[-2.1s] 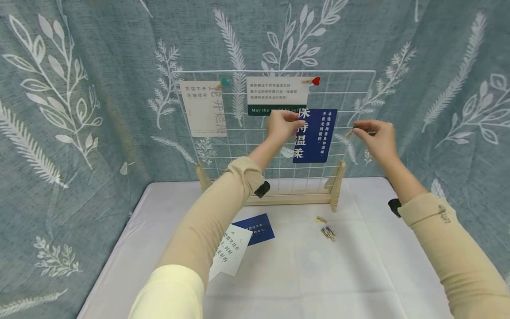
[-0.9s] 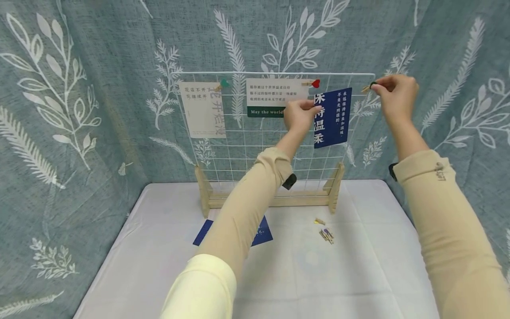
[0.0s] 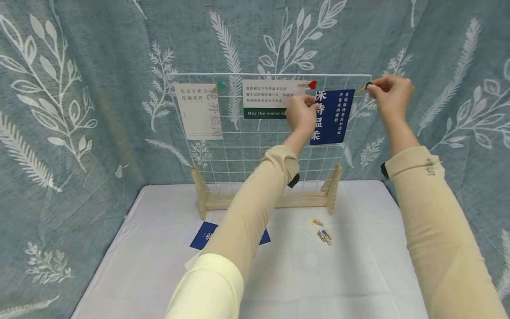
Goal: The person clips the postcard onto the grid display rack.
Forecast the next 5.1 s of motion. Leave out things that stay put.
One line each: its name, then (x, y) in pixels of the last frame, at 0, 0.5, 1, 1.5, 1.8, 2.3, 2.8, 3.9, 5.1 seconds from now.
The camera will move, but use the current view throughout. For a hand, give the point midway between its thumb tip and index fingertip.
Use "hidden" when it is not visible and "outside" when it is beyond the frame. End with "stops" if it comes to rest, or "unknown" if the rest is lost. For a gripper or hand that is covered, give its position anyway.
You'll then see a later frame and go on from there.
navy postcard with large white characters 保持温柔: (331, 117) (331, 114) (333, 115) (332, 114) (333, 113) (331, 117) (334, 120) (332, 118) (334, 130)
wooden clip with dark green heart: (364, 88) (358, 90) (359, 89) (357, 89) (356, 91) (357, 91) (356, 92) (355, 91) (360, 104)
left hand: (305, 103) (303, 102) (305, 100) (304, 100) (303, 99) (303, 101) (307, 102) (305, 102) (289, 128)
right hand: (353, 86) (350, 88) (351, 86) (349, 85) (347, 86) (349, 86) (346, 86) (342, 86) (354, 98)

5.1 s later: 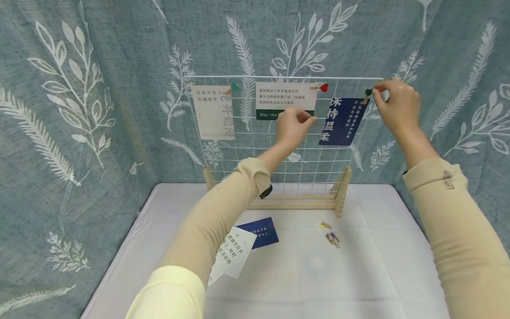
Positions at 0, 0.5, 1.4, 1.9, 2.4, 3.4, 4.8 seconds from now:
left hand: (302, 119) (275, 128) (247, 152) (236, 172) (225, 195) (217, 232) (207, 253)
right hand: (361, 89) (353, 103) (337, 139) (334, 166) (327, 191) (325, 215) (328, 225)

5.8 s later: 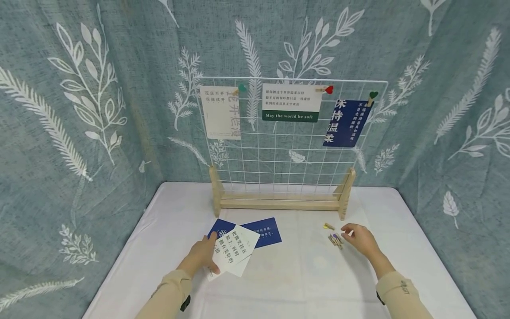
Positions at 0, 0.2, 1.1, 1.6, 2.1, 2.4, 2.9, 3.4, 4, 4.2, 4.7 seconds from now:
white postcard with four lines of black text: (226, 250) (227, 248) (227, 249) (226, 249) (226, 246) (226, 248) (230, 244) (239, 231) (250, 220) (254, 217) (263, 214)
left hand: (208, 249) (209, 250) (209, 251) (206, 247) (204, 242) (205, 240) (209, 236) (217, 229) (229, 221) (233, 218) (242, 215)
right hand: (330, 231) (329, 230) (326, 225) (325, 220) (326, 221) (326, 223) (324, 224) (320, 222) (316, 221) (314, 221) (311, 223)

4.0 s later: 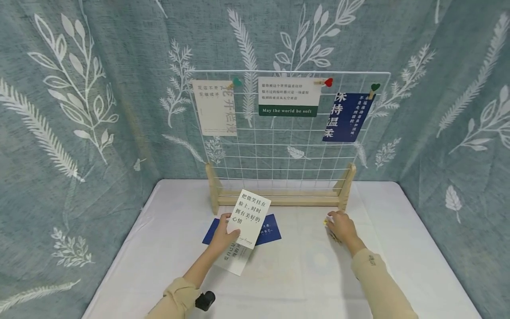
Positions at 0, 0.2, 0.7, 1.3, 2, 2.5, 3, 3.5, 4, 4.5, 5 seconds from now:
white postcard with four lines of black text: (248, 219) (252, 215) (261, 213) (262, 213) (263, 213) (267, 210) (268, 205) (270, 198) (271, 186) (271, 175) (270, 164)
wooden clip with yellow heart: (327, 222) (327, 222) (325, 222) (325, 222) (327, 219) (326, 221) (324, 219) (322, 216) (317, 206) (315, 195) (312, 176)
left hand: (227, 220) (231, 217) (240, 214) (241, 215) (242, 214) (246, 211) (247, 207) (249, 200) (250, 191) (250, 184) (250, 174)
right hand: (316, 217) (314, 218) (311, 220) (312, 222) (315, 215) (315, 216) (314, 218) (311, 213) (307, 204) (305, 192) (304, 173)

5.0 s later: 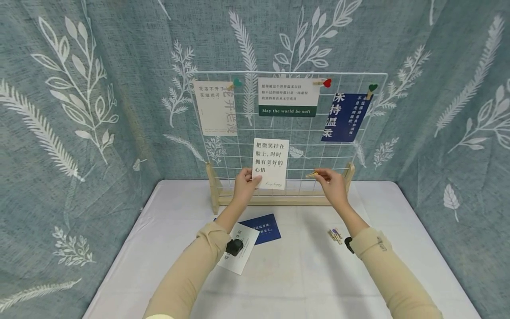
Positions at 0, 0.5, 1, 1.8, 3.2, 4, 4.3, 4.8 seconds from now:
white postcard with four lines of black text: (270, 164) (272, 156) (274, 149) (275, 145) (277, 141) stops
wooden clip with yellow heart: (312, 175) (305, 156) (301, 138) (299, 127) stops
left hand: (250, 174) (253, 165) (254, 159) (256, 154) (254, 152) (247, 155) (243, 158) (241, 167)
right hand: (303, 172) (298, 155) (293, 138) (293, 126) (291, 125) (295, 129) (295, 133) (295, 140)

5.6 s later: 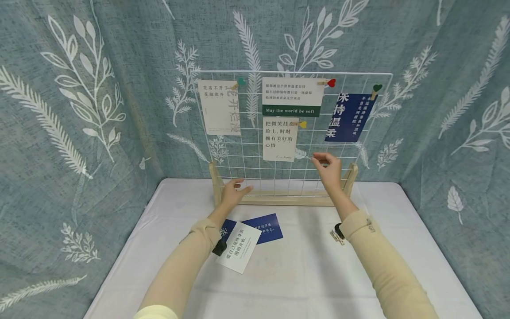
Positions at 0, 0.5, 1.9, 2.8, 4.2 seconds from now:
left hand: (239, 182) (241, 191) (229, 230) (222, 245) (224, 251)
right hand: (301, 157) (302, 167) (317, 201) (329, 219) (329, 227)

